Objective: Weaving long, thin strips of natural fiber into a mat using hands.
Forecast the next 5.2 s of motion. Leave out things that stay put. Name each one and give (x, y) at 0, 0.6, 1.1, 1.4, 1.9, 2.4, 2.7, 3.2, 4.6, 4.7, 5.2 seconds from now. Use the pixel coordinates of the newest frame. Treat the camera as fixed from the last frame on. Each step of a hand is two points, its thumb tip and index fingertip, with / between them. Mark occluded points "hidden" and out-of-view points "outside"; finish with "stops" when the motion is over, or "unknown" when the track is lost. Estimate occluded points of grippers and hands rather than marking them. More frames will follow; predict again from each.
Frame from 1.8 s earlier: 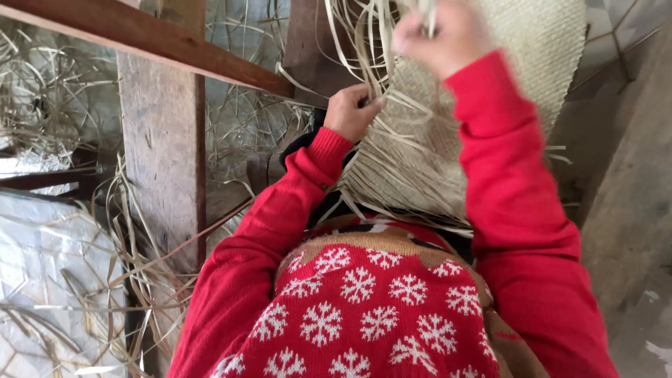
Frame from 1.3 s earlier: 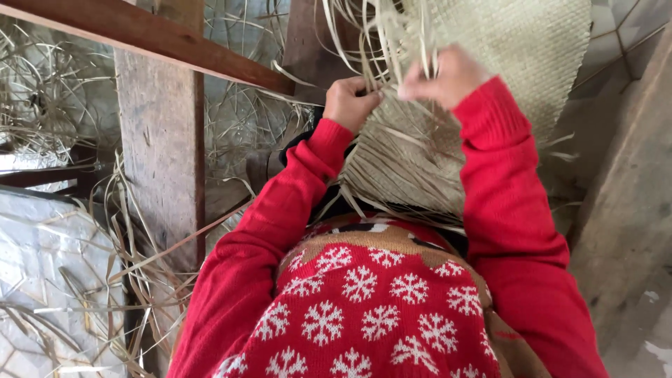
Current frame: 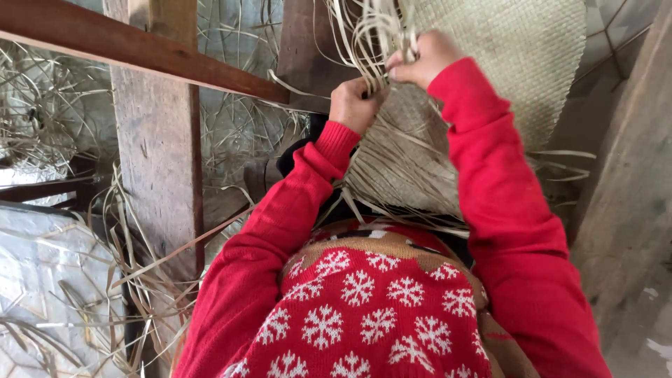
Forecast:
pale woven fiber mat: (457, 89) (462, 83) (467, 85) (464, 86) (461, 89) (458, 90) (459, 88) (455, 91) (473, 102) stops
bunch of loose fiber strips: (376, 37) (392, 34) (394, 44) (393, 39) (376, 35) (375, 26) (387, 25) outside (379, 31) stops
left hand: (387, 91)/(383, 96) (385, 88)/(388, 81) (392, 93)/(393, 92) (396, 90)/(396, 90) (399, 97)/(393, 96) (390, 91)/(387, 91) (392, 76)/(387, 78) (400, 79)/(386, 76) (380, 100)/(387, 97) (377, 106)/(384, 97) (382, 105)/(380, 110)
right hand: (392, 72)/(389, 67) (408, 96)/(411, 98) (412, 139)/(419, 139) (408, 104)/(412, 110) (379, 35)/(379, 38) (388, 67)/(394, 66) (405, 104)/(408, 97) outside (435, 107)/(439, 91) (412, 106)/(413, 85) (394, 115)/(401, 88)

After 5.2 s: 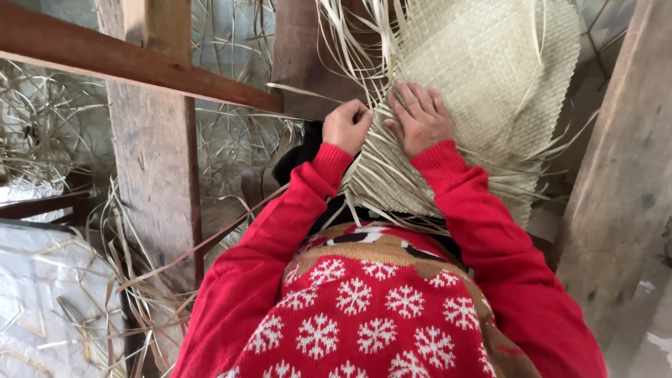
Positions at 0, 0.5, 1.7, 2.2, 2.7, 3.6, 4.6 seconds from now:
pale woven fiber mat: (462, 105) (463, 104) (467, 93) (470, 91) (461, 104) (467, 107) (461, 94)
bunch of loose fiber strips: (362, 44) (362, 44) (362, 44) (362, 44) (362, 44) (362, 44) (360, 29)
left hand: (371, 113)/(369, 118) (358, 126)/(356, 130) (403, 139)/(408, 122) (401, 141)/(397, 110) (374, 107)/(382, 95) (353, 120)/(350, 127) (364, 104)/(356, 118)
right hand: (383, 122)/(389, 95) (387, 122)/(390, 95) (372, 88)/(384, 85) (269, 262)/(263, 250) (442, 55)/(440, 38) (394, 88)/(412, 50) (384, 48)/(393, 15)

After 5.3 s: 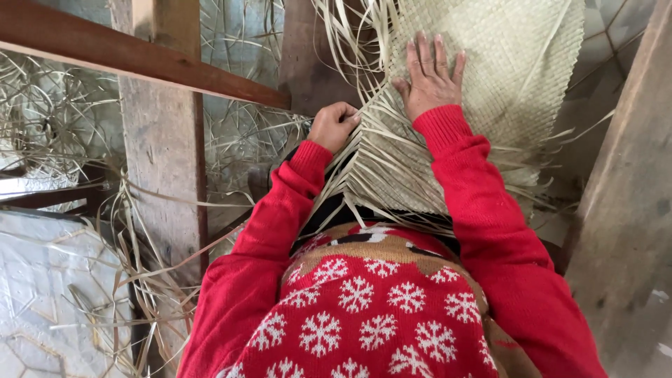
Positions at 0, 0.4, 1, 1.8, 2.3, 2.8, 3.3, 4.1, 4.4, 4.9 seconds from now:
pale woven fiber mat: (467, 94) (467, 98) (461, 94) (462, 90) (443, 110) (456, 95) (456, 94) (457, 103) (459, 99) (458, 97)
bunch of loose fiber strips: (359, 40) (359, 40) (359, 40) (355, 14) (345, 23) (352, 30) (354, 34) (356, 44) (357, 38) (356, 35)
left hand: (359, 117)/(356, 122) (354, 119)/(350, 122) (365, 113)/(365, 107) (366, 116)/(362, 115) (372, 114)/(366, 123) (368, 112)/(365, 118) (371, 110)/(371, 112) stops
right hand: (393, 77)/(411, 40) (393, 77)/(410, 42) (368, 106)/(372, 98) (372, 108)/(369, 107) outside/(376, 17) (357, 94)/(369, 98) (367, 107)/(368, 94) (393, 81)/(403, 77) (377, 121)/(383, 117) (379, 114)/(377, 115)

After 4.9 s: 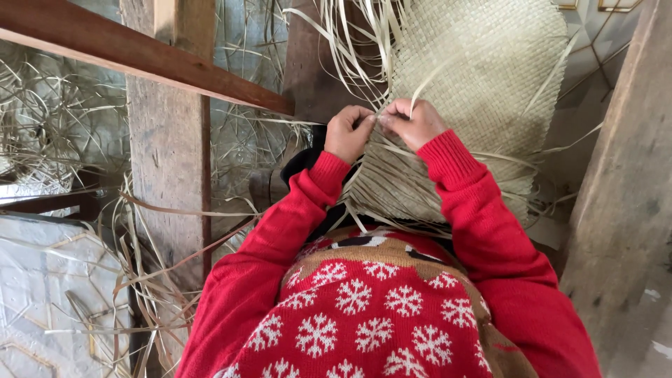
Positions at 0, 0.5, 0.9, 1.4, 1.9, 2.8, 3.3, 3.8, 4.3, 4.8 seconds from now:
pale woven fiber mat: (460, 105) (463, 106) (462, 106) (464, 106) (462, 108) (458, 104) (460, 107) (462, 118) (468, 129) (462, 144)
left hand: (372, 118)/(374, 117) (374, 118)/(376, 117) (374, 115)/(375, 114) (377, 114)/(375, 118) (375, 112)/(374, 115) (376, 111)/(368, 123) (375, 108)/(359, 122) (377, 115)/(364, 128) (380, 118)/(378, 122) (386, 121)/(388, 105)
right hand: (383, 120)/(381, 122) (391, 78)/(397, 74) (376, 106)/(379, 104) (374, 98)/(379, 97) (393, 116)/(398, 101) (385, 91)/(386, 93) (406, 83)/(416, 54) (407, 97)/(423, 68) (412, 102)/(429, 72) (419, 105)/(435, 74)

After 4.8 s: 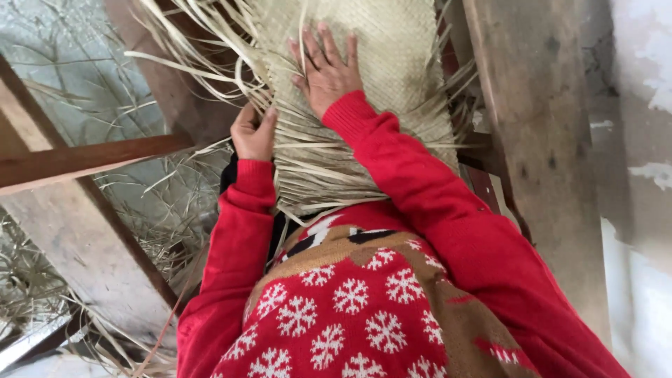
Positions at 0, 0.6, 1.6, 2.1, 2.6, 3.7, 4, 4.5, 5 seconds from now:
pale woven fiber mat: (357, 89) (353, 78) (348, 70) (346, 73) (334, 77) (381, 100) (387, 87) (351, 81) (353, 72)
bunch of loose fiber strips: (220, 47) (229, 55) (238, 45) (235, 31) (212, 29) (267, 59) (262, 55) (224, 58) (228, 54)
left hand: (275, 107)/(268, 91) (276, 112)/(257, 84) (266, 97)/(255, 106) (256, 85)/(245, 111) (255, 95)/(248, 119) (301, 112)/(298, 109) (304, 108)/(295, 122) (265, 105)/(266, 106) (268, 100)/(268, 103)
right hand: (293, 75)/(292, 38) (282, 65)/(281, 73) (319, 106)/(302, 72) (322, 98)/(308, 66) (321, 104)/(298, 74) (306, 89)/(309, 103) (290, 81)/(297, 88) (258, 91)/(267, 94) (280, 90)/(292, 94)

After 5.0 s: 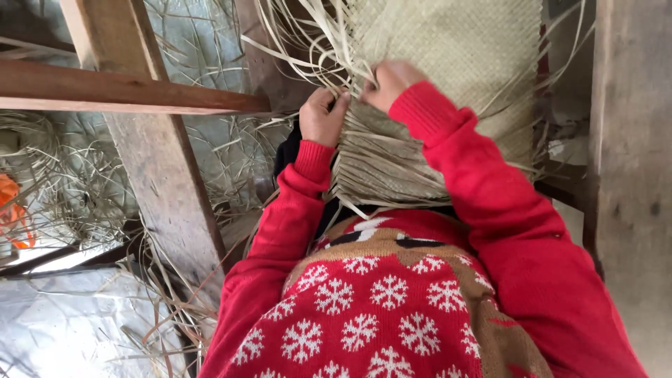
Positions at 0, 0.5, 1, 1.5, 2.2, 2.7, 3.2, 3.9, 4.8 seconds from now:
pale woven fiber mat: (441, 84) (442, 73) (436, 65) (436, 64) (439, 63) (433, 57) (437, 61) (433, 69) (438, 64)
bunch of loose fiber strips: (323, 44) (321, 38) (318, 27) (324, 30) (326, 31) (313, 16) (314, 23) (317, 27) (305, 18)
left hand: (348, 95)/(347, 99) (342, 92)/(345, 88) (347, 84)/(346, 91) (349, 82)/(351, 75) (345, 78)/(349, 79) (350, 82)/(349, 78) (351, 77)/(348, 86) (349, 74)/(347, 71) (344, 58)/(336, 45)
right hand: (363, 88)/(373, 94) (352, 86)/(351, 91) (335, 47)/(345, 45) (361, 96)/(367, 91) (363, 74)/(371, 87) (324, 46)/(333, 51) (335, 59)/(346, 63) (379, 51)/(447, 51) (386, 103)/(388, 114)

